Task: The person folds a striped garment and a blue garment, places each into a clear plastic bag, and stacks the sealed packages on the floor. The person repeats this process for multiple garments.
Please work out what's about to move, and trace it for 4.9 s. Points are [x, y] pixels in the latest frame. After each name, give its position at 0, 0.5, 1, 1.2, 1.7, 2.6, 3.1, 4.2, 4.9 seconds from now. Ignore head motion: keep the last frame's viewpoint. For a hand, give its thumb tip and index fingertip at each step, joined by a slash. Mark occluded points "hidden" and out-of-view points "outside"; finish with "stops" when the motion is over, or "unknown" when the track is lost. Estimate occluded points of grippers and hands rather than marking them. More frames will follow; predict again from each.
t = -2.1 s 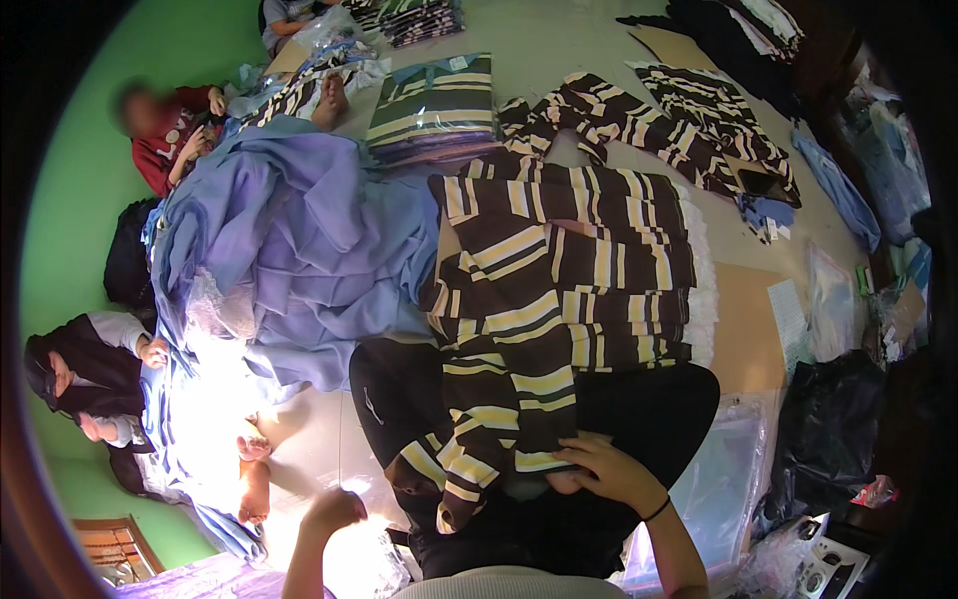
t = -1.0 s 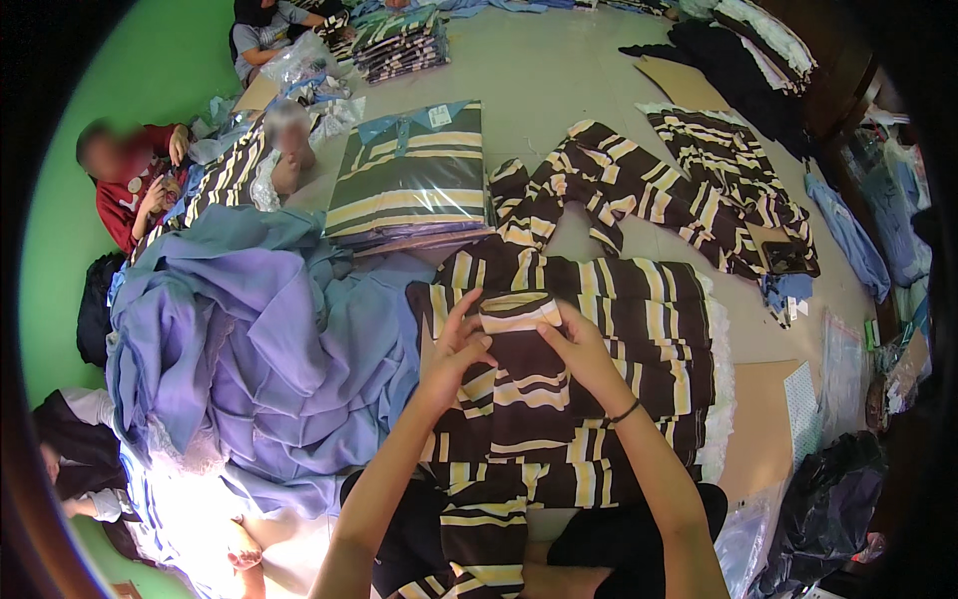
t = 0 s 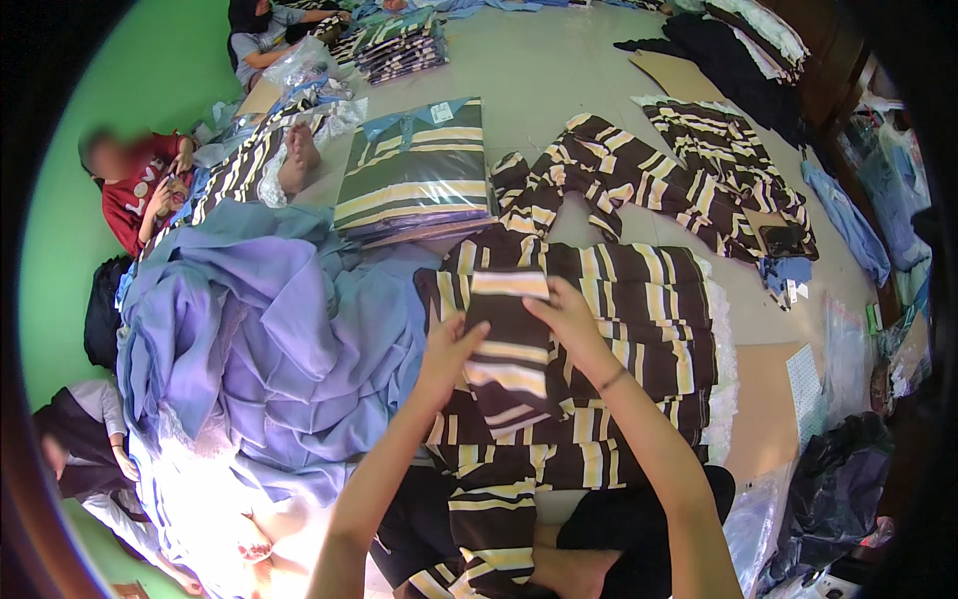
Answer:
brown striped dress with blue collar and lace hem: [551, 352] [556, 341] [548, 344] [548, 345] [567, 350] [559, 347] [515, 363] [508, 375] [586, 364]
left hand: [486, 327]/[486, 324] [466, 274]/[452, 257] [494, 401]/[478, 382] [470, 403]/[473, 392] [605, 423]/[612, 414] [603, 423]/[608, 402] [451, 426]/[451, 415] [492, 287]/[480, 282] [592, 425]/[593, 418]
right hand: [527, 299]/[528, 285] [488, 287]/[483, 258] [505, 289]/[515, 267] [536, 378]/[539, 353] [669, 290]/[674, 265] [629, 257]/[635, 243] [481, 303]/[475, 285] [488, 437]/[480, 439] [617, 399]/[582, 397]

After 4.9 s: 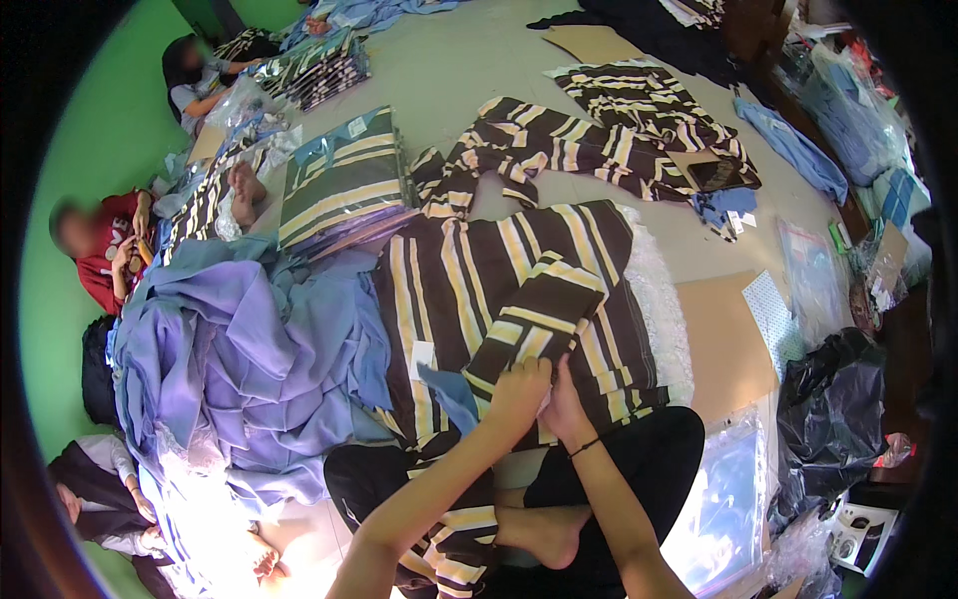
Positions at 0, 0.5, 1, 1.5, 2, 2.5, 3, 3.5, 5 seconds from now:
brown striped dress with blue collar and lace hem: [531, 329] [539, 339] [525, 391] [541, 478] [546, 533] [552, 545] [531, 566] [527, 572] [514, 567]
left hand: [538, 383]/[536, 376] [518, 357]/[504, 324] [497, 274]/[487, 253] [455, 406]/[453, 401] [520, 470]/[501, 458] [489, 528]/[480, 528] [476, 560]/[461, 546] [441, 562]/[432, 559] [399, 556]/[409, 554]
right hand: [562, 356]/[528, 360] [536, 377]/[543, 364] [546, 443]/[542, 410] [544, 543]/[548, 505] [562, 572]/[563, 532] [562, 589]/[573, 538] outside/[560, 564] outside/[557, 567] [555, 598]/[554, 569]

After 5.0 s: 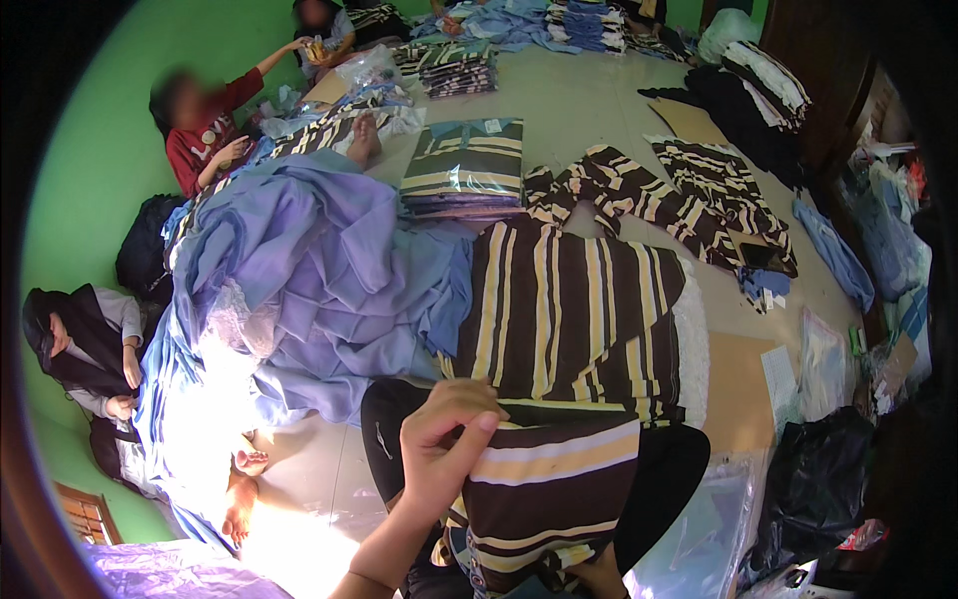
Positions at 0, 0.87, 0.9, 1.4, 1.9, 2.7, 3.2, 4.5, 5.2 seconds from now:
brown striped dress with blue collar and lace hem: [549, 494] [546, 478] [547, 476] [550, 419] [589, 381] [580, 381] [606, 383] [654, 371] [656, 383]
left hand: [493, 416]/[497, 421] [491, 398]/[500, 411] [487, 388]/[500, 395] [523, 301]/[525, 301] [568, 458]/[552, 431] [581, 467]/[590, 425] [594, 452]/[558, 360] [543, 422]/[553, 400] [569, 438]/[566, 424]
right hand: [555, 562]/[558, 537] [557, 557]/[566, 520] [557, 553]/[567, 517] [573, 487]/[567, 446] [588, 443]/[593, 409] [573, 459]/[591, 412] [594, 457]/[599, 422] [642, 434]/[629, 409] [633, 447]/[619, 423]

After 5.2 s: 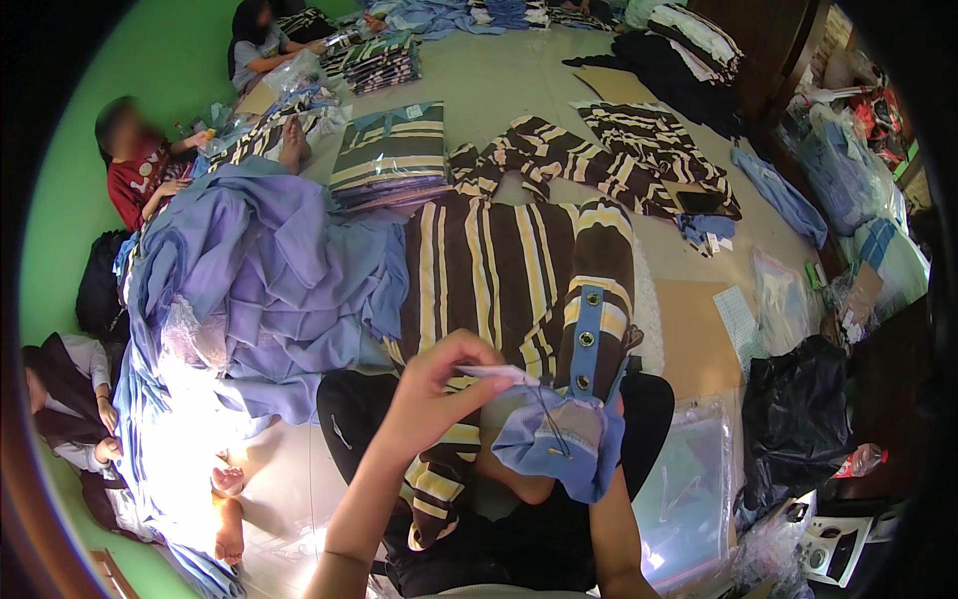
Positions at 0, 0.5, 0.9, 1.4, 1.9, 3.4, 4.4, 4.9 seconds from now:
brown striped dress with blue collar and lace hem: [596, 329] [586, 331] [581, 333] [554, 334] [540, 345] [528, 347] [517, 351] [517, 350]
clear plastic bag: [687, 491] [687, 491] [687, 491] [687, 491] [687, 491] [687, 491] [675, 486] [687, 467]
left hand: [506, 391]/[502, 378] [523, 418]/[535, 397] [533, 408]/[538, 387] [525, 407]/[514, 369] [507, 410]/[502, 379] outside [659, 471]/[667, 454] [664, 456]/[674, 436]
right hand: [589, 400]/[571, 379] [585, 405]/[567, 384] [584, 405]/[567, 385] [567, 391]/[567, 360] [548, 397]/[554, 362] [532, 383]/[537, 367] [522, 388]/[525, 370] unknown

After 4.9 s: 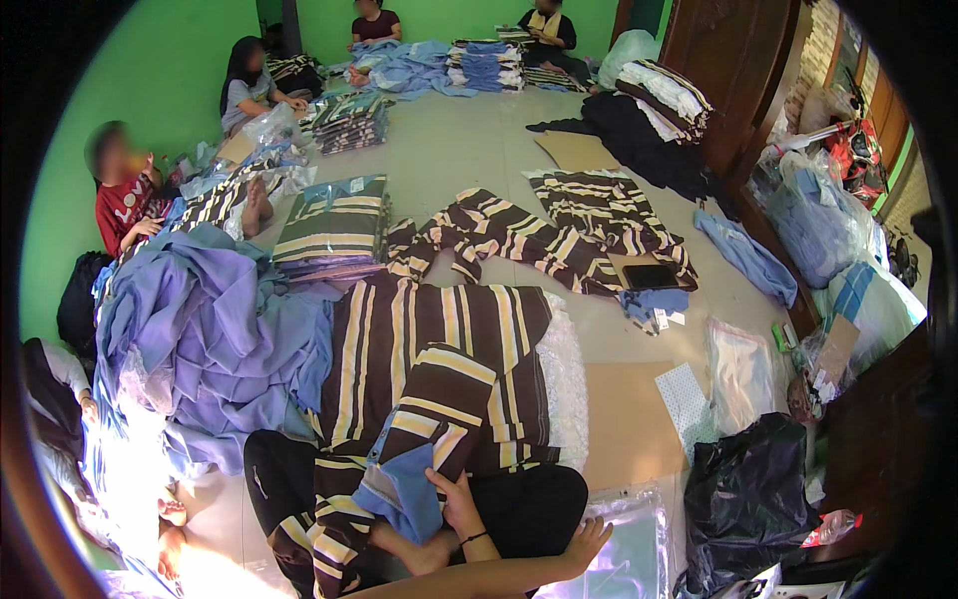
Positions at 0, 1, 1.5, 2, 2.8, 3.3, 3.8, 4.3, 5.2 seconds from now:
brown striped dress with blue collar and lace hem: [430, 434] [430, 433] [462, 427] [593, 471] [581, 474] [549, 472] [479, 428] [445, 447] [417, 411]
clear plastic bag: [621, 551] [614, 558] [491, 292] [393, 371] [414, 351] [385, 364] [388, 363] [400, 358] [429, 351]
left hand: [596, 539]/[607, 520] [623, 533]/[628, 522] [410, 266]/[411, 256] [316, 453]/[329, 455] [475, 413]/[478, 384] [434, 384]/[427, 382] [442, 388]/[439, 385] [417, 398]/[417, 396] [375, 444]/[375, 406]

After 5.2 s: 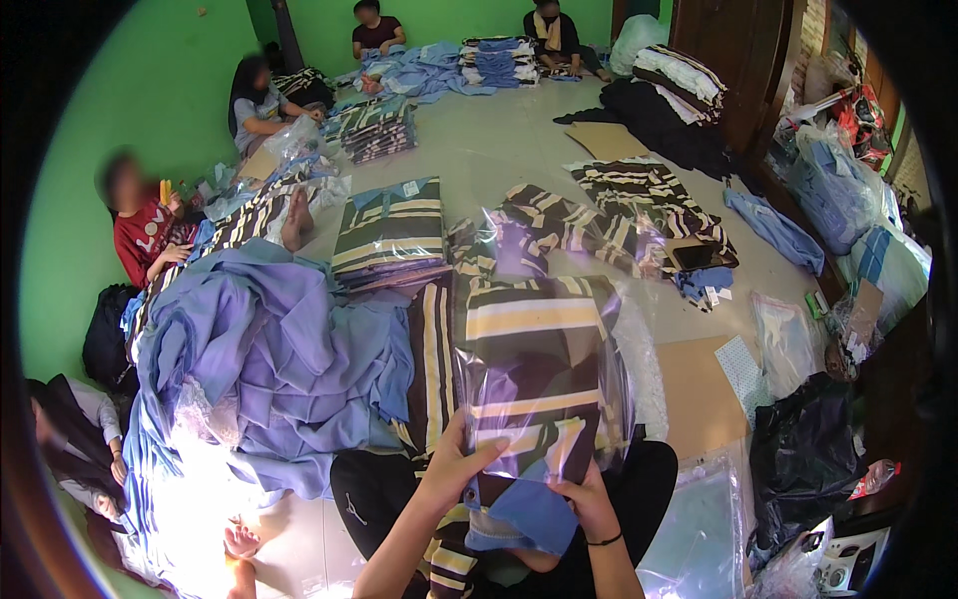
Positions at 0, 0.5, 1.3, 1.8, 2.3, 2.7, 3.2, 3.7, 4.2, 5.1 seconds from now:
brown striped dress with blue collar and lace hem: [533, 404] [532, 391] [572, 363] [572, 364] [564, 369] [558, 374] [559, 385] [526, 374] stops
clear plastic bag: [539, 344] [528, 349] [558, 348] [555, 348] [558, 352] [554, 361] [553, 371] [526, 361] stops
left hand: [504, 443]/[490, 406] [507, 415]/[518, 423] [525, 403]/[526, 407] [532, 393]/[532, 398] [518, 388]/[520, 394] [511, 395]/[506, 399] [495, 388]/[494, 392] [463, 413]/[457, 417] [460, 420]/[450, 413] [469, 425]/[468, 422]
right hand: [546, 480]/[554, 442] [546, 413]/[555, 393] [575, 395]/[577, 356] [573, 397]/[581, 354] [537, 413]/[535, 393] [577, 430]/[584, 408] [620, 398]/[630, 387] [591, 419]/[593, 416] [571, 439]/[571, 431] [565, 427]/[566, 424]

